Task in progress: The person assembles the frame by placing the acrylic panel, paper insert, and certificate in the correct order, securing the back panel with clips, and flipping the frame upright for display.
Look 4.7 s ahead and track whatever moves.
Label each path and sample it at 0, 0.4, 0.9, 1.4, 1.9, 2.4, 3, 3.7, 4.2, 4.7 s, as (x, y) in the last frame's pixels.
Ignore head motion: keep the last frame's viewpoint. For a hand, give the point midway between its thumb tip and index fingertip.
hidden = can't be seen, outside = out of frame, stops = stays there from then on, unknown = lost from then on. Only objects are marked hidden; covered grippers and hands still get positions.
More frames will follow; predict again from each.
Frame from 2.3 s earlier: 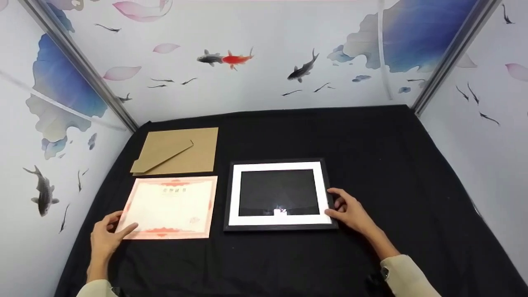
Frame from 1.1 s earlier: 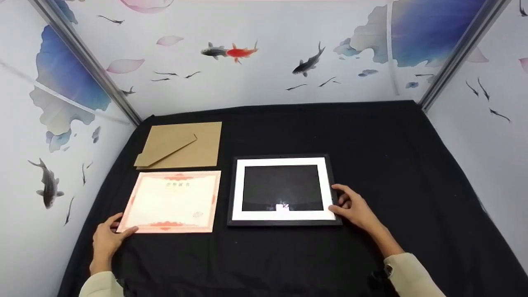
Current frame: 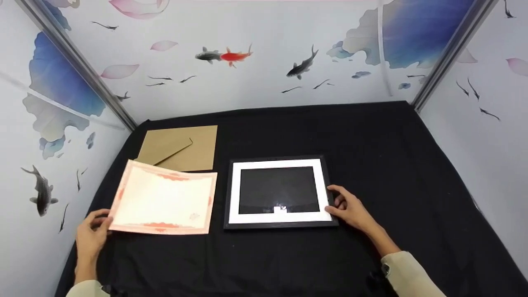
certificate with red border and white back: (164, 199) (156, 167) (215, 137) (259, 150) (266, 154) (272, 156) (287, 146) stops
left hand: (116, 214) (107, 187) (170, 157) (216, 174) (223, 178) (229, 176) (235, 165) (274, 118) (272, 111) (276, 117)
right hand: (330, 199) (330, 199) (331, 199) (334, 196) (337, 185) (326, 173) (331, 167) (330, 167) (331, 167) (335, 165)

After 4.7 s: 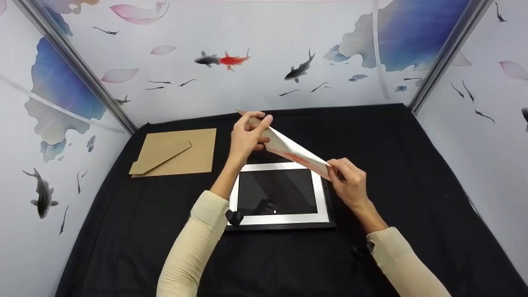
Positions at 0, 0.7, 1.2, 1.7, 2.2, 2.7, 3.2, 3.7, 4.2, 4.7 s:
certificate with red border and white back: (285, 146) (284, 149) (276, 134) (276, 149) (278, 161) (282, 168) (297, 166) (290, 171) (281, 191) (278, 192)
left hand: (272, 119) (269, 129) (266, 126) (260, 140) (266, 147) (269, 145) (237, 153) (246, 181) (241, 196) (238, 198)
right hand: (331, 167) (328, 176) (338, 170) (338, 157) (328, 165) (330, 172) (344, 178) (335, 183) (325, 197) (325, 198)

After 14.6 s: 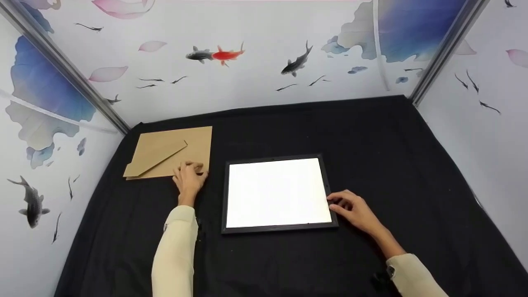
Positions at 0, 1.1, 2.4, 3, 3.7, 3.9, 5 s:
left hand: (210, 169) (211, 169) (211, 169) (203, 168) (197, 167) (198, 168) (213, 165)

